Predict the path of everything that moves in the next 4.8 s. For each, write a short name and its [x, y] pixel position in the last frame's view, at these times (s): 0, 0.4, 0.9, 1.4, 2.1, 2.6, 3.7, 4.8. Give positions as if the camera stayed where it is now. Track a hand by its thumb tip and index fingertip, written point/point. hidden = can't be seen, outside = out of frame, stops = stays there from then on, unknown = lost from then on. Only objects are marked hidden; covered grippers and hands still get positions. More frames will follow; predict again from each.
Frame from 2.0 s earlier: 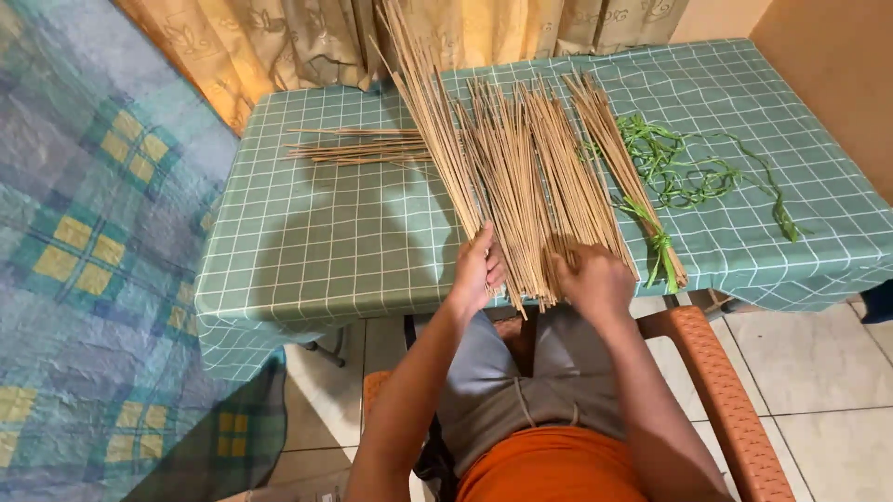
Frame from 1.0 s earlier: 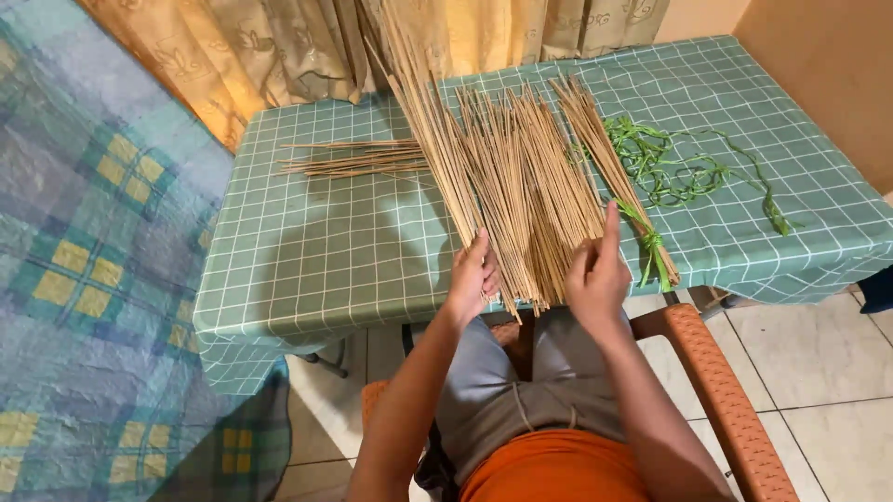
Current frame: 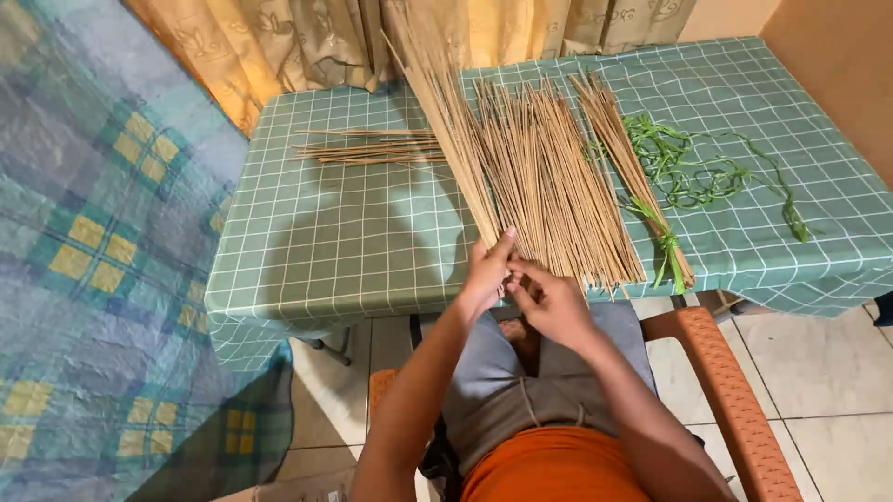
bundle of thin wooden sticks: [452, 145] [460, 137] [453, 139] [448, 141] [444, 144] [453, 146] [454, 139] [472, 148]
left hand: [514, 228]/[513, 244] [495, 220]/[504, 250] [490, 218]/[500, 250] [485, 220]/[498, 250] [482, 219]/[498, 246] [490, 223]/[504, 249] [491, 222]/[499, 246] [529, 252]/[512, 253]
right hand: [515, 289]/[509, 268] [513, 313]/[517, 273] [509, 295]/[513, 269] [505, 301]/[512, 255] [502, 311]/[504, 241] [507, 309]/[509, 260] [582, 260]/[583, 268] [508, 284]/[512, 288]

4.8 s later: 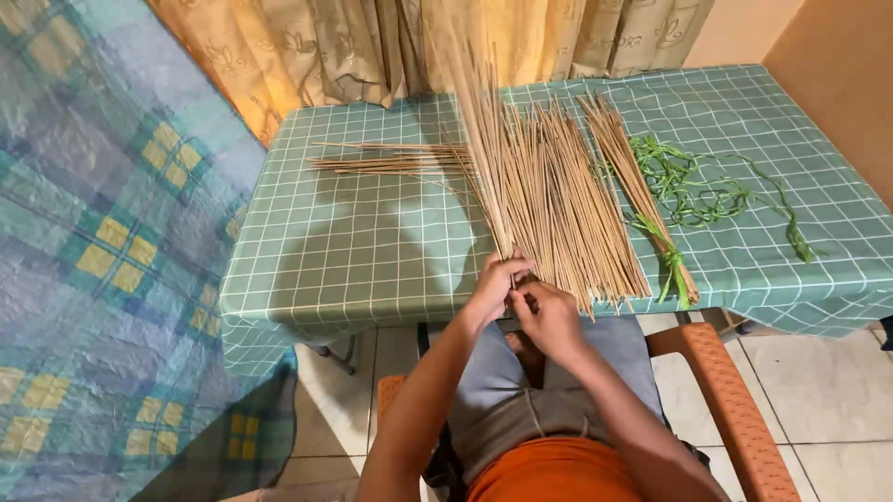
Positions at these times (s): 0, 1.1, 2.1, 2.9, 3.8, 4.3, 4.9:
bundle of thin wooden sticks: [483, 160] [489, 140] [562, 136] [431, 222] [416, 217] [414, 224] [410, 236]
left hand: [536, 261]/[519, 262] [520, 241]/[510, 266] [571, 304]/[561, 297] [454, 199]/[456, 235] [529, 239]/[537, 242] [521, 254]/[529, 258] [503, 253]/[515, 257]
right hand: [515, 293]/[518, 297] [497, 306]/[521, 304] [543, 201]/[538, 209] [535, 255]/[541, 236] [561, 267]/[564, 240] [667, 196]/[655, 171] [708, 99]/[705, 100]

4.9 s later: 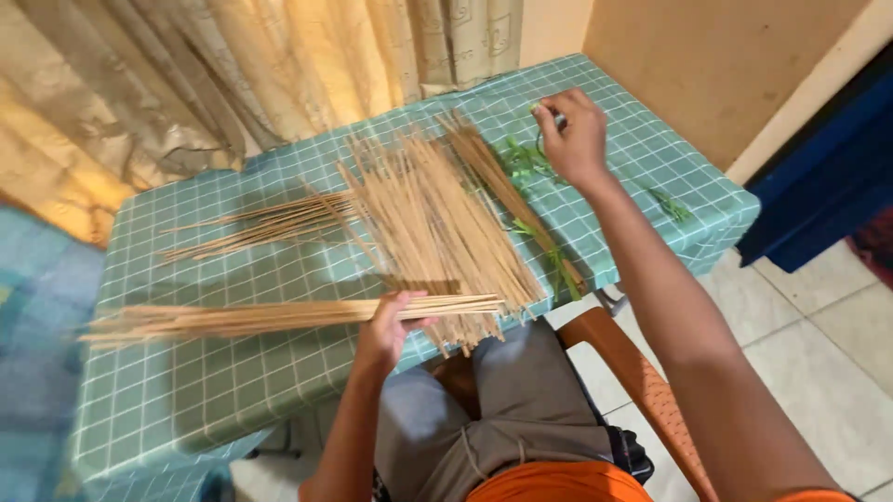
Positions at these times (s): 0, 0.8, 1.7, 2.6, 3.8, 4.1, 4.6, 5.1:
bundle of thin wooden sticks: [296, 315] [308, 308] [264, 317] [287, 310] [301, 324] [292, 314] [288, 305] [286, 325]
green plastic string: [541, 146] [430, 258] [410, 240] [413, 292] [439, 267] [438, 283] [417, 272] [447, 286]
left hand: [403, 299]/[417, 298] [398, 300]/[419, 300] [339, 298]/[354, 297] [356, 303]/[376, 303] [381, 279]/[404, 272] [398, 273]/[419, 271] [381, 267]/[402, 269] [397, 298]/[424, 296]
right hand: [539, 108]/[538, 109] [437, 244]/[423, 241] [543, 171]/[555, 139] [462, 286]/[445, 288] [445, 274]/[437, 299] [445, 291]/[437, 310] [444, 316]/[424, 308] [463, 252]/[443, 255]

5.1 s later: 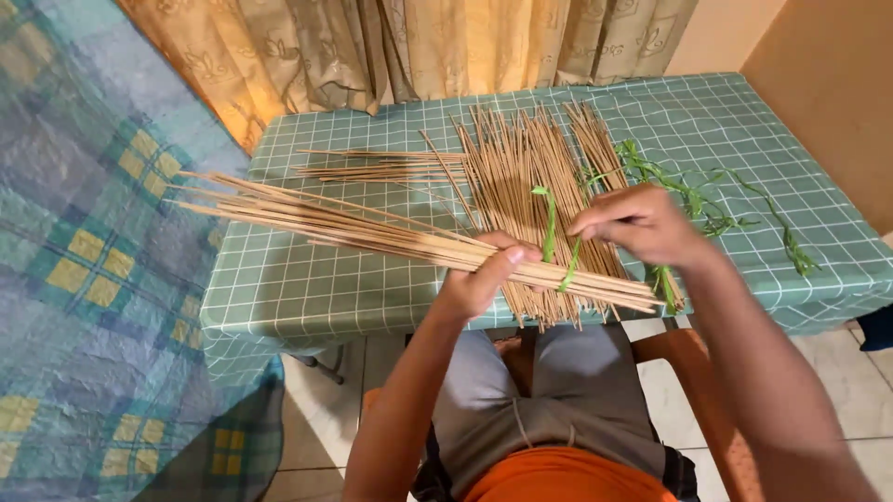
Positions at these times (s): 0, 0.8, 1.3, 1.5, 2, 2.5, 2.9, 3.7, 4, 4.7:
bundle of thin wooden sticks: [416, 245] [362, 250] [412, 240] [352, 255] [370, 245] [386, 244] [391, 264] [358, 239] [380, 229] [373, 241]
green plastic string: [561, 255] [523, 236] [553, 260] [530, 239] [533, 247] [542, 257] [551, 289] [548, 266] [565, 272] [524, 242]
left hand: [517, 249]/[539, 256] [510, 230]/[518, 226] [525, 257]/[537, 256] [509, 236]/[510, 237] [508, 234]/[515, 236] [518, 243]/[524, 248] [526, 270]/[535, 280] [530, 254]/[535, 261] [542, 258]/[549, 272] [498, 229]/[506, 231]
right hand: [581, 231]/[561, 228] [524, 325]/[520, 337] [549, 280]/[538, 278] [547, 287]/[551, 287] [537, 310]/[525, 310] [548, 325]/[535, 333] [542, 320]/[536, 321] [591, 277]/[585, 285] [548, 337]/[518, 335] [540, 328]/[521, 315]

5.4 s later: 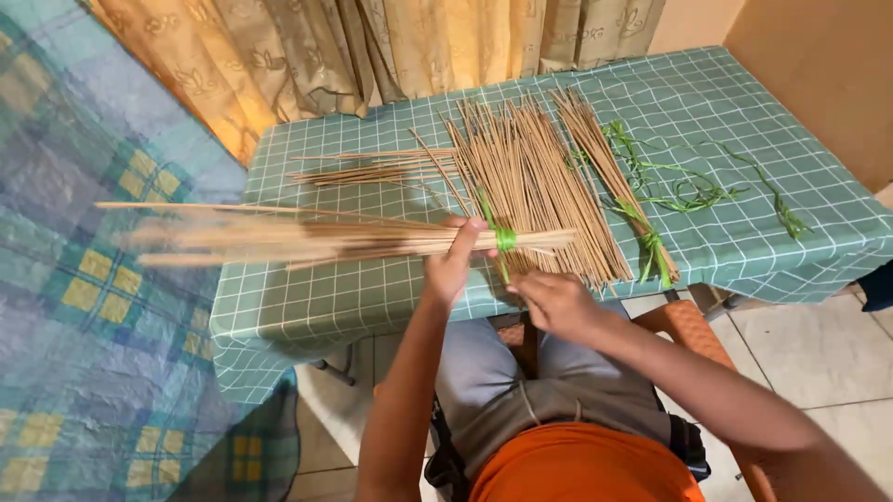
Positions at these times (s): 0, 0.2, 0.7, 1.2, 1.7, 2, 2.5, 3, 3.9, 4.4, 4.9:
bundle of thin wooden sticks: [356, 240] [337, 259] [367, 253] [367, 260] [351, 267] [340, 286] [353, 246] [359, 243] [337, 277] [322, 290] [344, 248]
green plastic string: [504, 240] [509, 245] [518, 244] [505, 239] [496, 258] [503, 255] [501, 269] [501, 261] [494, 252] [501, 255] [492, 260]
left hand: [477, 220]/[477, 226] [495, 239]/[493, 242] [498, 250]/[497, 236] [493, 251]/[487, 247] [500, 261]/[498, 247] [515, 263]/[513, 252] [499, 257]/[498, 258] [507, 257]/[497, 260] [511, 255]/[511, 253] [503, 253]/[504, 253] [482, 241]/[478, 243]
right hand: [527, 282]/[510, 285] [536, 254]/[525, 258] [526, 235]/[519, 232] [509, 252]/[512, 246] [508, 259]/[506, 252] [512, 258]/[525, 238] [510, 270]/[503, 258] [509, 272]/[508, 259] [516, 255]/[514, 248] [515, 260]/[523, 261] [518, 272]/[525, 286]

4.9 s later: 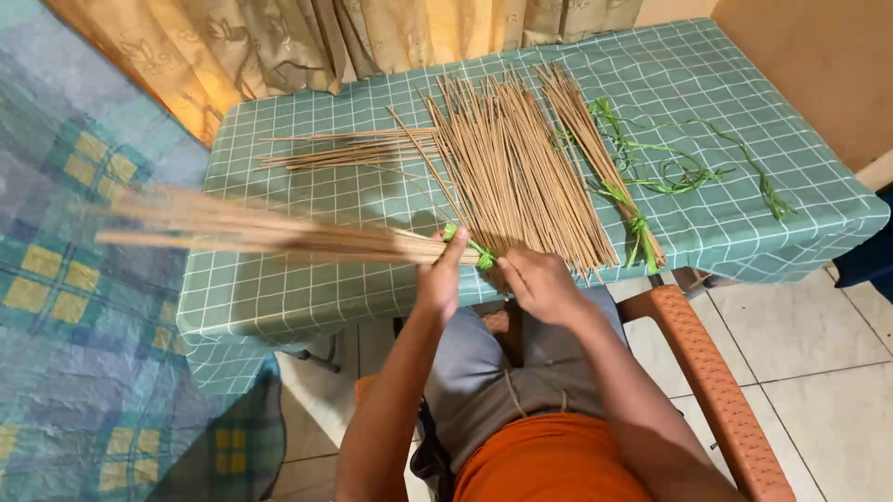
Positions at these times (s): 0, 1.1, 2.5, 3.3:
bundle of thin wooden sticks: [318, 240] [546, 149] [597, 167] [597, 167]
green plastic string: [477, 251] hidden [624, 214] [624, 214]
left hand: [467, 229]/[463, 231] [485, 241]/[476, 225] [460, 241]/[475, 235] [467, 225]/[483, 225]
right hand: [505, 261]/[512, 276] [578, 231]/[575, 198] [511, 242]/[529, 246] [493, 258]/[492, 253]

